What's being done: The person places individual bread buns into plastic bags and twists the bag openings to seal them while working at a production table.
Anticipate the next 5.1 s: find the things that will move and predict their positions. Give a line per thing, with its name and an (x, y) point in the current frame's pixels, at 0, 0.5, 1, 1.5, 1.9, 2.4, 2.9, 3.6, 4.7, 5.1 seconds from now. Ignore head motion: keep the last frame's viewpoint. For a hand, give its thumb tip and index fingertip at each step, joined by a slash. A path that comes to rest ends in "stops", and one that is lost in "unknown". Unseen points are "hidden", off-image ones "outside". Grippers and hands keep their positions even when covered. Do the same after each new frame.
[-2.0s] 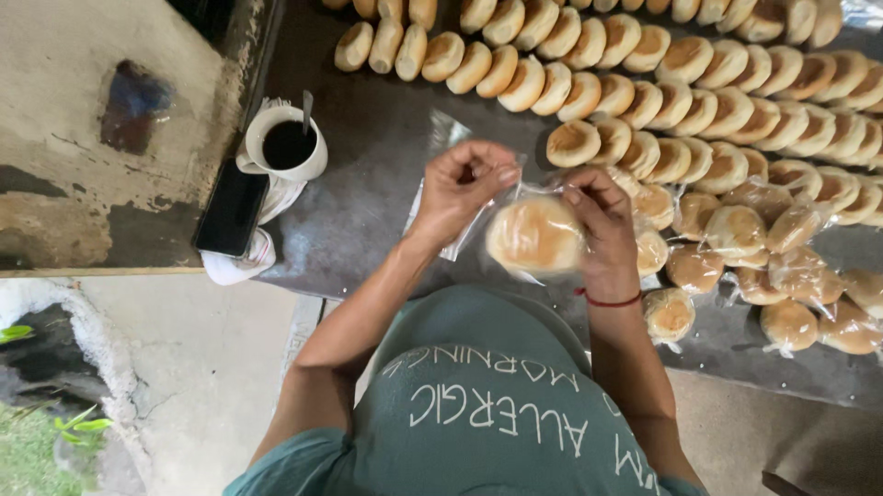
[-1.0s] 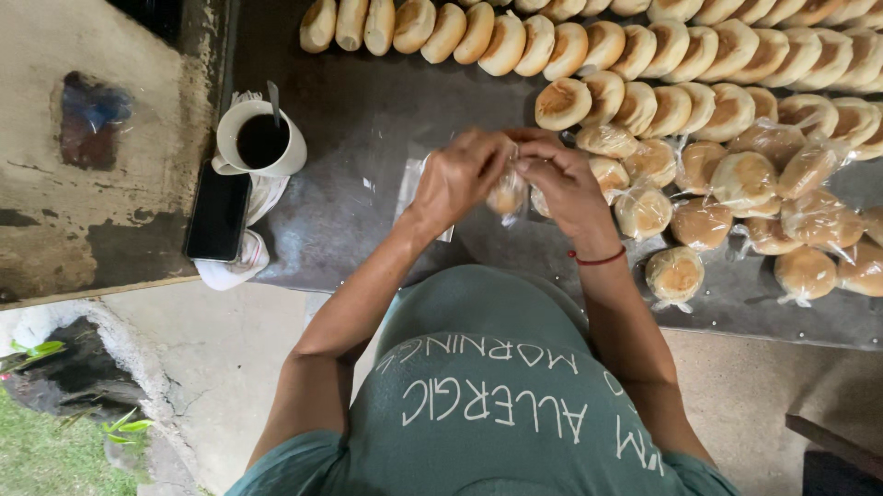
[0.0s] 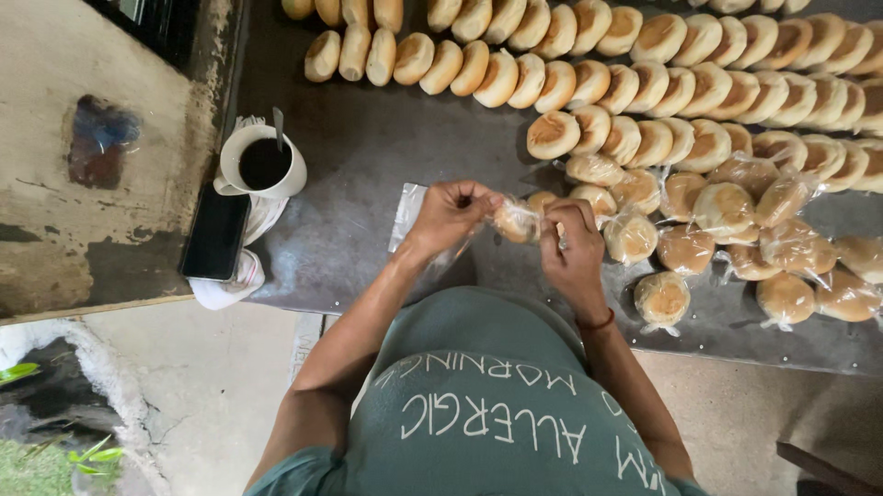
round bread bun: (515, 220) (501, 217) (489, 214) (476, 210) stops
round bread bun: (552, 135) (552, 135) (552, 135) (552, 135) (532, 154) (484, 177) (474, 202) (511, 239) (496, 233) (487, 227)
clear plastic bag: (516, 219) (503, 216) (490, 214) (475, 211) stops
clear plastic bag: hidden (489, 211) (501, 198) (478, 175) (460, 197) (441, 174) (468, 187) (522, 232) (503, 231) (493, 224)
left hand: (498, 195)/(499, 201) (511, 181)/(518, 169) (487, 188)/(491, 182) (449, 165)/(449, 152) (445, 206)/(457, 188) (483, 203)/(477, 158) (480, 222)/(490, 177) (464, 207)/(469, 177) (511, 216)/(512, 208) (487, 199)/(484, 192)
right hand: (547, 219)/(550, 214) (519, 197)/(513, 191) (524, 183)/(539, 176) (507, 179)/(512, 175) (536, 159)/(537, 132) (493, 182)/(516, 142) (488, 214)/(483, 186) (535, 223)/(535, 214) (498, 217)/(501, 204) (525, 217)/(528, 220)

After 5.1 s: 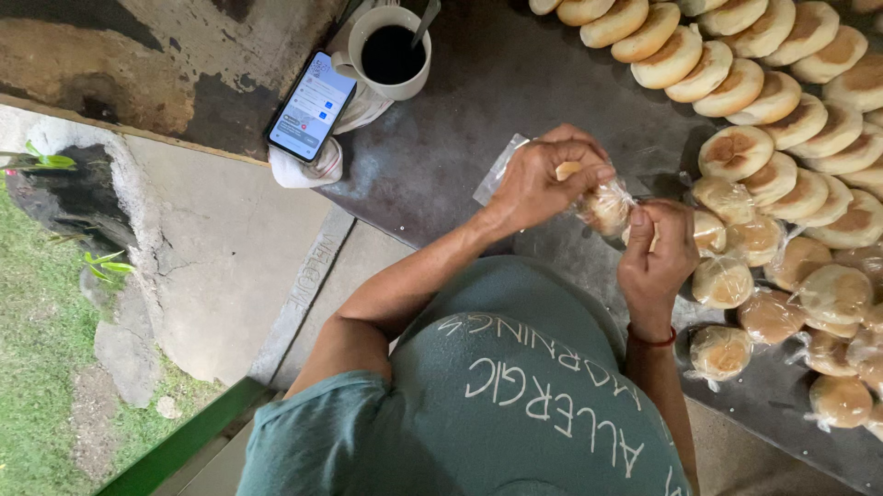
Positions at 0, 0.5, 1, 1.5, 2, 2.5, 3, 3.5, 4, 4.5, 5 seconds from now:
round bread bun: (604, 207) (694, 174) (660, 128) stops
round bread bun: (735, 154) (735, 154) (735, 154) (735, 154) (735, 154) (708, 156) (668, 149) (613, 186) (619, 181) (665, 183) (630, 185)
clear plastic bag: (606, 205) (692, 174) (659, 128) stops
clear plastic bag: hidden (514, 172) (585, 217) (608, 203) (574, 216) (623, 131) (582, 143) (589, 201) (514, 191) (590, 199) (603, 181)
left hand: (606, 175)/(604, 167) (507, 150)/(512, 137) (620, 199)/(623, 189) (608, 173)/(612, 148) (605, 191)/(605, 192) (605, 144)/(604, 108) (607, 150)/(623, 142) (592, 186)/(640, 144) (532, 188)/(538, 188) (577, 177)/(600, 175) (600, 186)/(636, 136)
right hand: (637, 209)/(639, 214) (652, 210)/(656, 208) (613, 207)/(616, 182) (665, 200)/(660, 198) (615, 204)/(634, 195) (691, 150)/(752, 135) (682, 167)/(689, 136) (592, 193)/(621, 155) (631, 185)/(649, 165) (682, 192)/(681, 165) (621, 194)/(661, 173)

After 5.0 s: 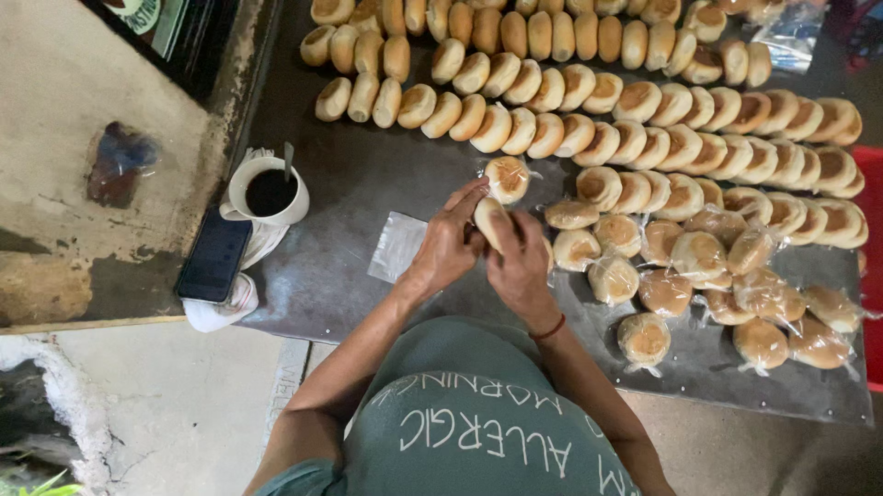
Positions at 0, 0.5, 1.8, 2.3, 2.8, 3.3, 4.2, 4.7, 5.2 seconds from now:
round bread bun: (494, 225) (484, 193) (497, 257) (484, 240) (497, 228) (496, 212) stops
round bread bun: (597, 189) (597, 189) (597, 189) (597, 189) (597, 189) (597, 189) (597, 189) (560, 176) (490, 213)
clear plastic bag: (479, 227) (484, 198) (497, 253) (484, 239) (500, 226) (496, 212) stops
clear plastic bag: hidden hidden hidden hidden hidden (496, 214) (498, 194) (440, 184) (465, 196)
left hand: (477, 232)/(486, 186) (463, 214)/(492, 175) (501, 236)/(498, 223) (485, 218)/(492, 221) (455, 198)/(460, 162) (471, 203)/(470, 164) (468, 198)/(473, 202) (465, 208)/(479, 193) (476, 220)/(487, 185)
right hand: (496, 233)/(509, 208) (494, 245)/(500, 225) (508, 220)/(504, 214) (492, 228)/(491, 222) (545, 209)/(539, 209) (520, 208)/(520, 208) (539, 204)/(538, 196) (561, 187)/(580, 170) (495, 229)/(502, 187)

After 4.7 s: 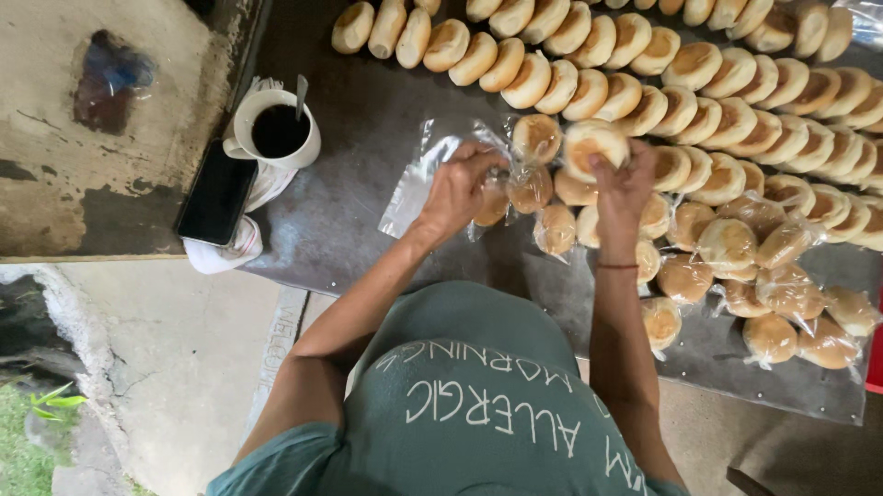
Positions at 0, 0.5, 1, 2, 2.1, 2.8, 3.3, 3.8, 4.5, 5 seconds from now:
round bread bun: (595, 149) (516, 185) (524, 198) (519, 243) (520, 244) (518, 226) (554, 250) (592, 276) stops
clear plastic bag: (462, 149) (487, 164) (524, 198) (519, 238) (524, 239) (521, 223) (555, 248) (592, 276) stops
clear plastic bag: hidden hidden hidden hidden hidden hidden (423, 192) (447, 198) (520, 217) (523, 209)
left hand: (487, 177)/(504, 162) (498, 190)/(514, 154) (494, 202)/(520, 162) (511, 221)/(515, 208) (525, 219)/(524, 203) (521, 199)/(519, 197) (413, 183)/(408, 178) (468, 182)/(468, 165) (517, 201)/(524, 196) (517, 198)/(515, 202)
right hand: (592, 161)/(614, 144) (516, 202)/(529, 156) (536, 235)/(540, 227) (533, 202)/(529, 194) (539, 196)/(535, 190) (538, 207)/(542, 204) (579, 197)/(579, 196) (526, 202)/(525, 195) (537, 197)/(558, 174) (546, 196)/(561, 187)

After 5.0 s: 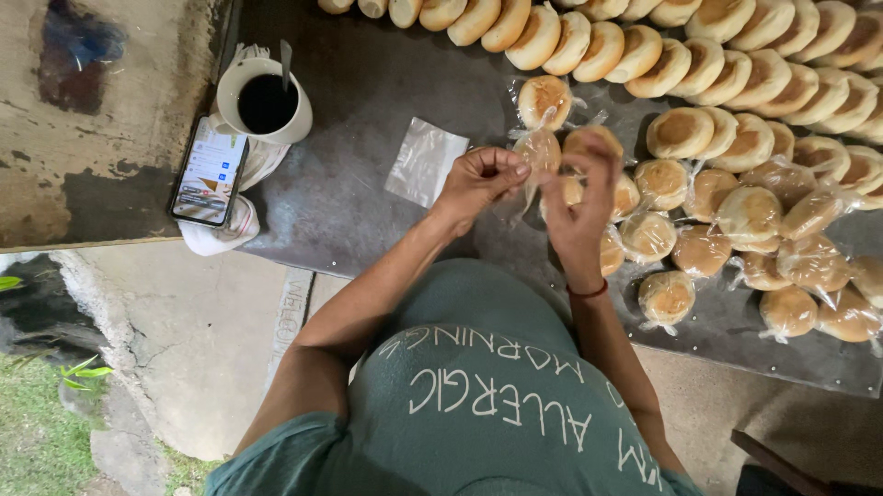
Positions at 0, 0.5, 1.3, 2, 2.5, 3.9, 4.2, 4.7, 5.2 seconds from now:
round bread bun: (680, 134) (673, 127) (548, 160) (533, 217) (547, 143) (524, 188) (595, 177) (609, 161) (609, 161)
clear plastic bag: (531, 179) (506, 144) (532, 178) (537, 202) (543, 150) (524, 181) (595, 177) (609, 161) (609, 161)
clear plastic bag: hidden hidden hidden hidden hidden hidden (425, 154) (432, 135) (512, 195)
left hand: (525, 168)/(522, 172) (500, 146)/(497, 120) (521, 173)/(534, 131) (518, 167)/(526, 148) (512, 155)/(506, 149) (504, 161)/(512, 149) (410, 147)/(396, 132) (465, 135)/(469, 135) (527, 141)/(522, 136)
right hand: (556, 165)/(573, 154) (668, 103)/(735, 103) (532, 170)/(535, 144) (558, 196)/(551, 196) (541, 183)/(544, 178) (556, 181)/(559, 183) (628, 170)/(624, 168) (538, 166)/(537, 157) (554, 158)/(539, 166)

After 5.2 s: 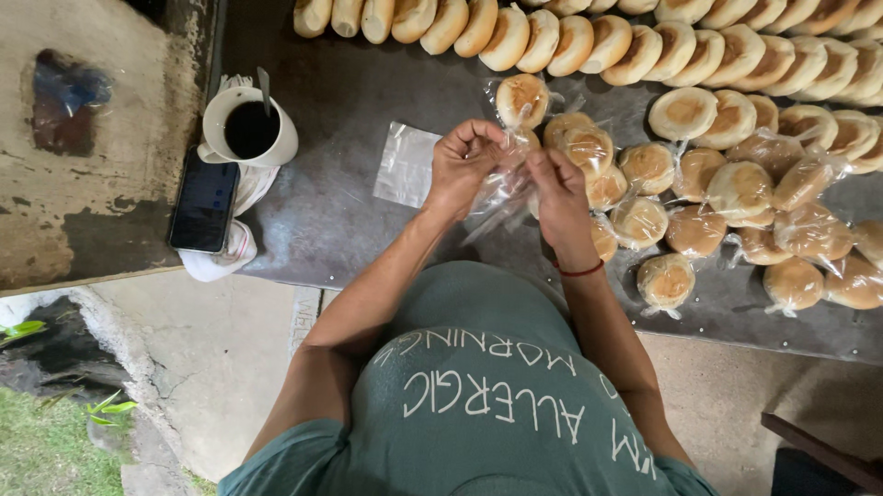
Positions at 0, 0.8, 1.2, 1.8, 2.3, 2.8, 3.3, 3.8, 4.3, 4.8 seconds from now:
round bread bun: (683, 114) (683, 114) (683, 114) (655, 121) (532, 118) (493, 164) (541, 112) (510, 191) (508, 192) (510, 200)
clear plastic bag: (499, 197) (512, 190) (503, 168) (385, 101) (484, 179) (493, 162) (538, 119) (510, 184) (509, 184) (513, 193)
left hand: (509, 144)/(504, 140) (517, 155)/(516, 161) (488, 153)/(490, 161) (417, 112)/(422, 109) (481, 111)/(489, 116) (479, 126)/(489, 132) (500, 160)/(504, 155) (496, 166)/(513, 162) (507, 162)/(509, 156) (503, 162)/(509, 163)
right hand: (536, 158)/(523, 167) (565, 145)/(575, 138) (559, 156)/(559, 156) (651, 121)/(695, 101) (525, 130)/(565, 88) (525, 181)/(530, 158) (567, 169)/(568, 156) (514, 166)/(512, 160) (534, 163)/(527, 154) (538, 174)/(536, 173)

